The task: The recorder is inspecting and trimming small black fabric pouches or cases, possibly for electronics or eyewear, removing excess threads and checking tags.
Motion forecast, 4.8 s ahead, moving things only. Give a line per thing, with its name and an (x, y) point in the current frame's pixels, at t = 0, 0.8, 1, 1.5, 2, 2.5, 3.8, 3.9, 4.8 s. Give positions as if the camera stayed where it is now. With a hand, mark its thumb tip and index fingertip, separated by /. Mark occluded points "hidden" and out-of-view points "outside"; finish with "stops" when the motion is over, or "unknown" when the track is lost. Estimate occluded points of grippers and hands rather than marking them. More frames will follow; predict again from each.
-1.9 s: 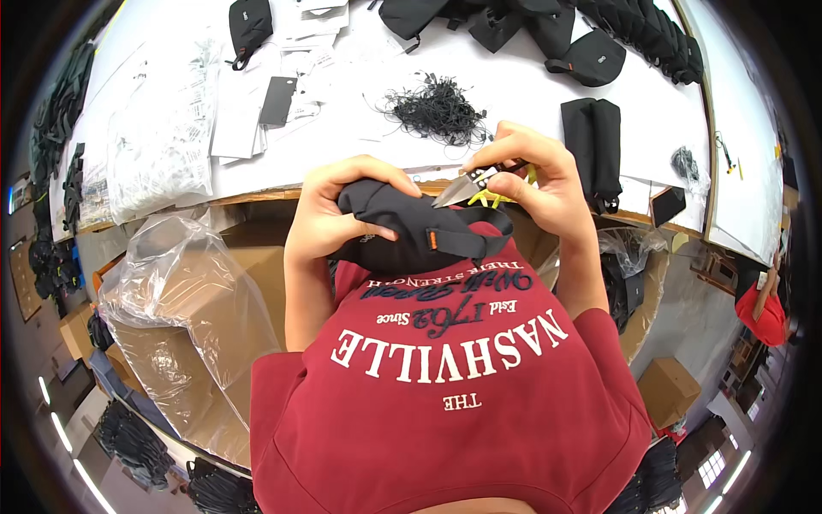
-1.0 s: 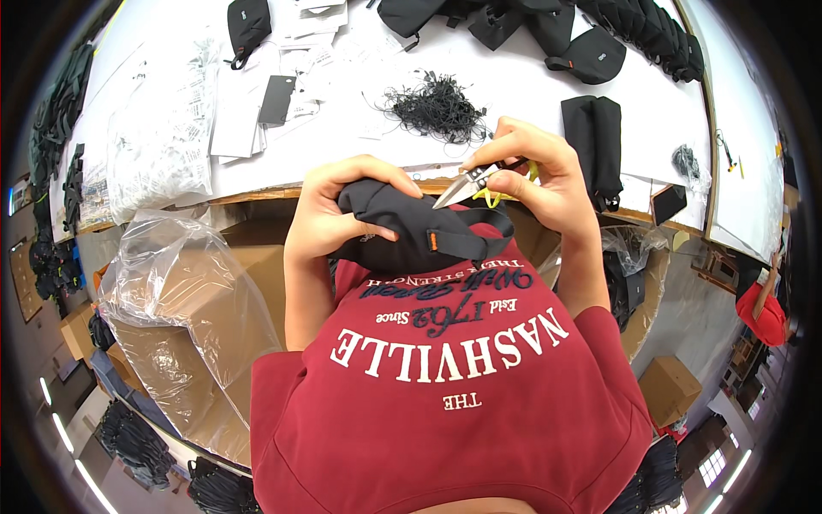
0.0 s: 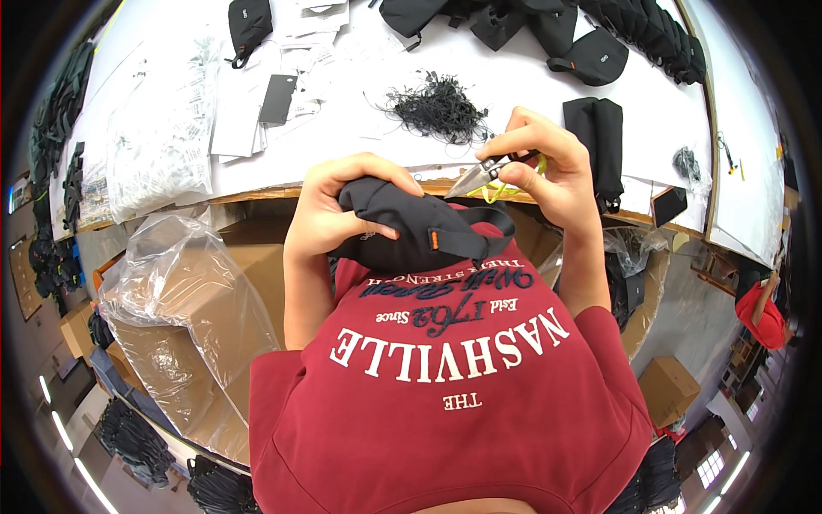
black OSMO zip pouch: (405, 227) (396, 205) (394, 199) (389, 185) (392, 186) (421, 186) (638, 150) (627, 151) (634, 156)
thread snips with yellow ribbon: (491, 168) (483, 173) (479, 175) (531, 110) hidden hidden (530, 124) stops
right hand: (494, 176)/(484, 149) (488, 182)/(479, 155) (486, 186)/(477, 159) (527, 110)/(532, 108) (461, 132)/(454, 90) (475, 161)/(473, 121) (636, 176)/(656, 175) (621, 172)/(633, 172) (506, 143)/(512, 135)

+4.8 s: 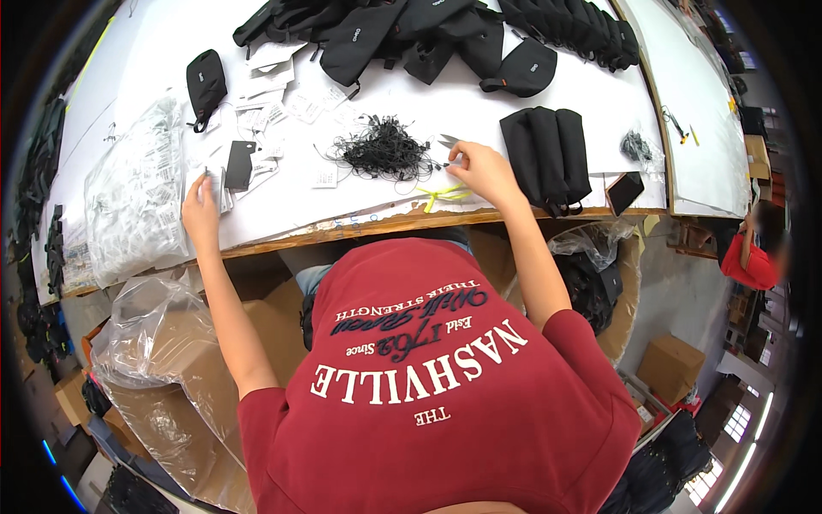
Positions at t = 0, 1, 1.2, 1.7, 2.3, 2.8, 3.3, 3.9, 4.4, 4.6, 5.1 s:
black and white hang tag set: (211, 184) (184, 189) (177, 178) (397, 140) (388, 167) (363, 181) (367, 192) (358, 194) stops
black tag string: hidden (484, 160) (481, 140) (429, 126) (416, 159) hidden hidden (393, 168) (372, 169) stops
left hand: (210, 181)/(201, 179) (187, 186)/(180, 183) (181, 175)/(172, 172) (390, 121)/(403, 120) (388, 146)/(407, 148) (358, 162)/(362, 164) (370, 176)/(372, 177) (362, 181)/(360, 166) (369, 191)/(364, 170) stops
right hand: (453, 170)/(458, 161) (471, 166)/(477, 164) (473, 141)/(471, 146) (432, 132)/(437, 131) (423, 163)/(427, 165) (406, 175)/(399, 159) (380, 176)/(369, 164) (396, 175)/(398, 172) (376, 175)/(385, 168) (378, 175)/(386, 170) (375, 176)/(384, 174)

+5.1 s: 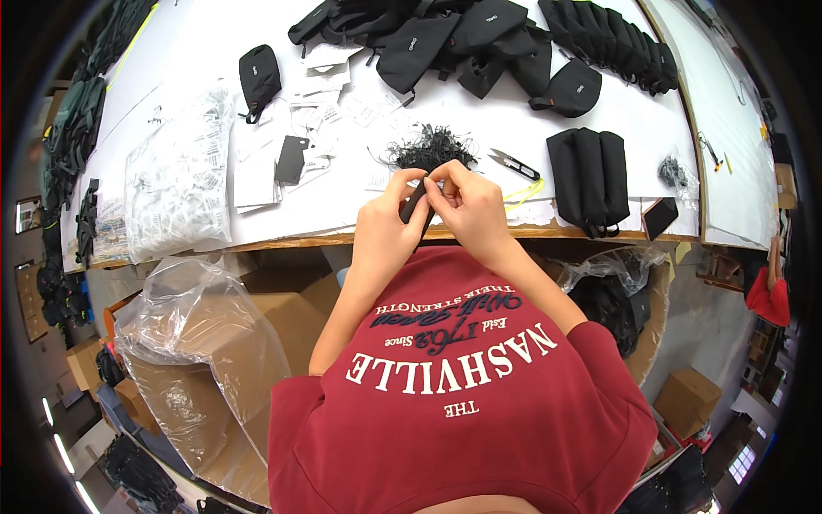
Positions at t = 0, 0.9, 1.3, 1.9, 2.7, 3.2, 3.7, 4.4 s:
black and white hang tag set: (416, 204) (443, 211) (497, 200) (482, 201) (457, 202) (452, 217) (453, 220) (455, 228)
black tag string: (426, 179) (437, 171) hidden hidden hidden (446, 186) (450, 194) (451, 194)
black OSMO zip pouch: hidden hidden (400, 11) (420, 38) (424, 135) (419, 145) stops
left hand: (426, 198)/(421, 177) (429, 159)/(429, 162) (418, 24)/(398, 10) (431, 80)/(429, 67) (441, 177)/(442, 163) (417, 175)/(416, 173) (439, 202)/(438, 200) unknown
right hand: (429, 184)/(438, 183) (453, 165)/(453, 185) (476, 172)/(478, 185) (462, 169)/(456, 178) (454, 173)/(452, 167) (475, 186)/(475, 176) (461, 191)/(458, 184) (461, 190)/(454, 190)

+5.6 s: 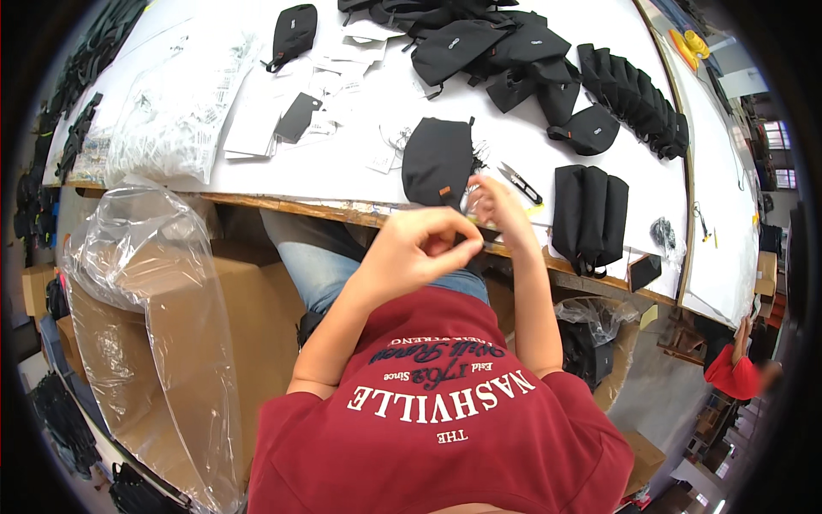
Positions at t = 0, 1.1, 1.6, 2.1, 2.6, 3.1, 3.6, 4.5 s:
black and white hang tag set: (485, 234) hidden hidden hidden hidden hidden (445, 250) (479, 207)
black OSMO zip pouch: (438, 162) (416, 230) (411, 242) (407, 246) (405, 247) (405, 243) (360, 234) (366, 279)
left hand: (471, 247)/(468, 242) (397, 252)/(413, 236) (386, 263)/(403, 248) (381, 267)/(400, 251) (377, 263)/(394, 248) (367, 286)/(380, 275) (358, 291)/(359, 271) (357, 296)/(352, 283)
right hand: (481, 176)/(469, 187) (455, 228)/(468, 227) (444, 231)/(452, 226) (438, 238)/(444, 229) (436, 251)/(442, 243) (441, 218)/(449, 215) (424, 265)/(420, 216) (487, 201)/(470, 194)

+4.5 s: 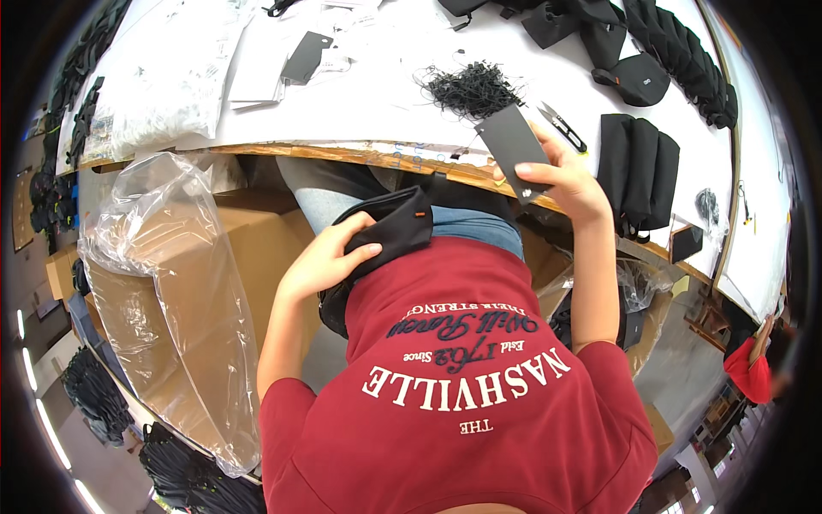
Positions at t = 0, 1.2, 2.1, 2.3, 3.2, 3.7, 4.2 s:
black OSMO zip pouch: (388, 227) (437, 217) (436, 167) (420, 130) (445, 175) (448, 209) (453, 212)
left hand: (378, 247)/(373, 233) (426, 228)/(427, 213) (418, 132)/(411, 114) (368, 129)/(346, 89) (449, 166)/(450, 126) (428, 178)/(442, 147) (448, 145)/(451, 136)
right hand: (524, 146)/(504, 137) (445, 206)/(459, 199) (469, 185)/(471, 169) (459, 171)/(460, 151) (501, 120)/(493, 86) (469, 137)/(475, 127) (471, 138)/(478, 130)

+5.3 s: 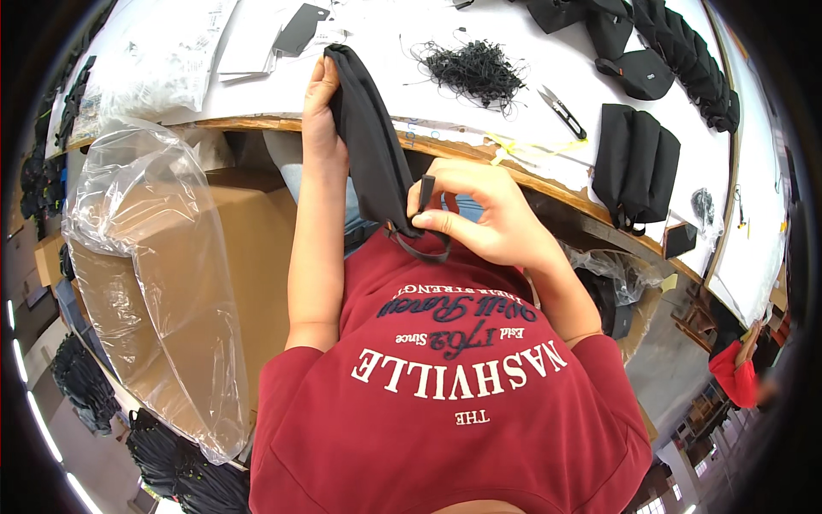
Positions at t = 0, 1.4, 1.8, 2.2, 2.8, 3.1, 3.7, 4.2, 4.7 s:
black OSMO zip pouch: (372, 141) (400, 171) (391, 164) (387, 167) (431, 130) (418, 162) (436, 174) (688, 166) (664, 185)
left hand: (327, 64)/(343, 64) (391, 91)/(398, 84) (339, 81)/(362, 78) (333, 82)/(354, 83) (329, 102)/(342, 70) (369, 168)/(357, 124) (348, 141)/(365, 135) (364, 115)/(394, 112) (440, 130)/(442, 118)
right hand: (422, 223)/(427, 214) (433, 235)/(434, 225) (444, 252)/(445, 242) (447, 241)/(446, 230) (515, 155)/(516, 128) (507, 143)/(494, 132) (497, 171)/(491, 149) (684, 221)/(701, 208) (645, 228)/(669, 202)

